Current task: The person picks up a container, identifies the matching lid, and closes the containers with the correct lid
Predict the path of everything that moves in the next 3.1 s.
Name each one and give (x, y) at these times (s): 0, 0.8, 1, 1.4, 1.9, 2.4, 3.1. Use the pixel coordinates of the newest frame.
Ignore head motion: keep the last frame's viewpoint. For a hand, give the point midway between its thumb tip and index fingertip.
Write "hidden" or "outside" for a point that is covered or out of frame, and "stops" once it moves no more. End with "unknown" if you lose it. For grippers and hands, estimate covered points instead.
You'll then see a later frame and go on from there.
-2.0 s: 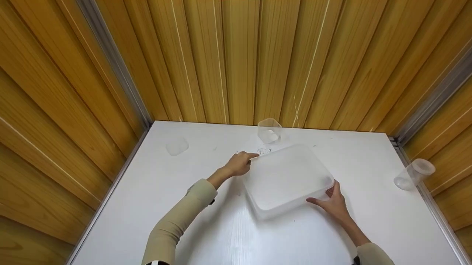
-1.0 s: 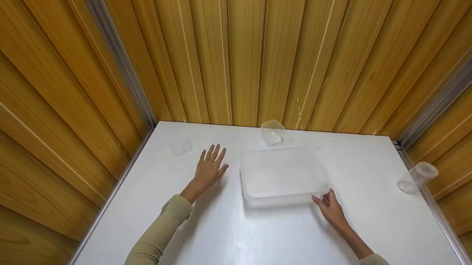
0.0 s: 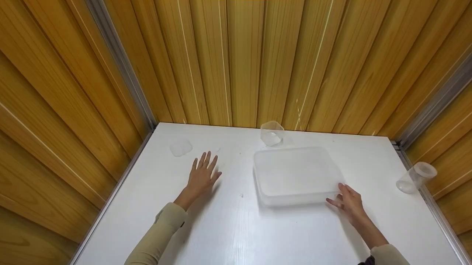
large translucent rectangular lidded container: (299, 175) (328, 163) (328, 163) (328, 162) (337, 154) (337, 146) (337, 147)
left hand: (222, 167) (219, 170) (219, 171) (217, 171) (213, 173) (212, 173) (209, 174)
right hand: (345, 185) (376, 180) (364, 184) (342, 186) (347, 176) (348, 169) (313, 165)

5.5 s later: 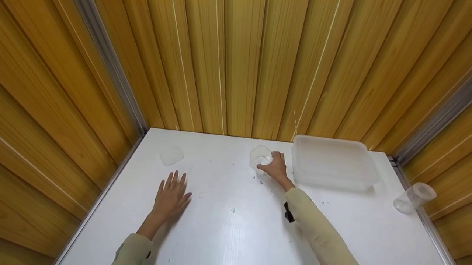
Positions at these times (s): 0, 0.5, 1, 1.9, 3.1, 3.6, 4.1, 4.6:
small clear square container: (261, 158) (263, 177) (271, 198) (273, 208) stops
small translucent square lid: (172, 155) (172, 155) (172, 155) (172, 155) (188, 162) (210, 172) (225, 185) (225, 188)
right hand: (269, 162) (272, 180) (279, 202) (282, 213) stops

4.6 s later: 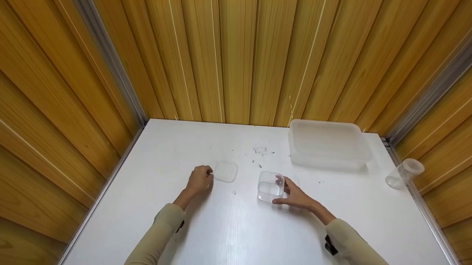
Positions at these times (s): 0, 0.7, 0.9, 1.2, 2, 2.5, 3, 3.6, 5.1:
small translucent square lid: (226, 172) (227, 173) (228, 175) (229, 175) (259, 169) (266, 176) (270, 178) stops
left hand: (217, 177) (218, 173) (220, 173) (224, 172) (257, 174) (264, 186) (270, 190) (264, 180) (266, 181)

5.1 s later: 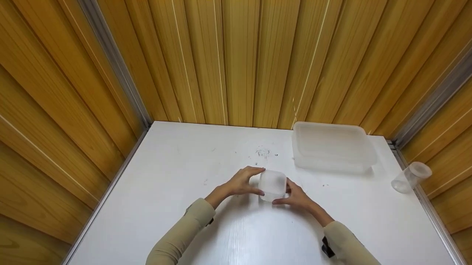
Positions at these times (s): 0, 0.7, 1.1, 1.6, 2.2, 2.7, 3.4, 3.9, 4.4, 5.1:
left hand: (268, 184) (268, 187) (261, 186) (268, 182) (271, 183) (268, 185) (270, 182) (274, 185) (276, 184) (290, 177)

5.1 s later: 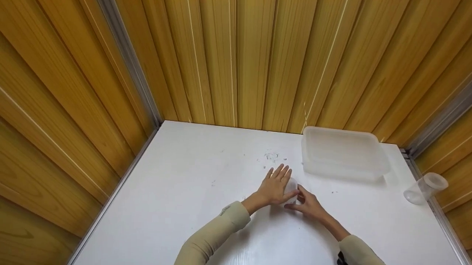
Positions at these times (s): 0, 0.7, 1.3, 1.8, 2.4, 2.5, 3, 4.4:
left hand: (298, 182) (293, 174) (286, 166) (279, 166) (281, 171) (276, 173) (246, 170) unknown

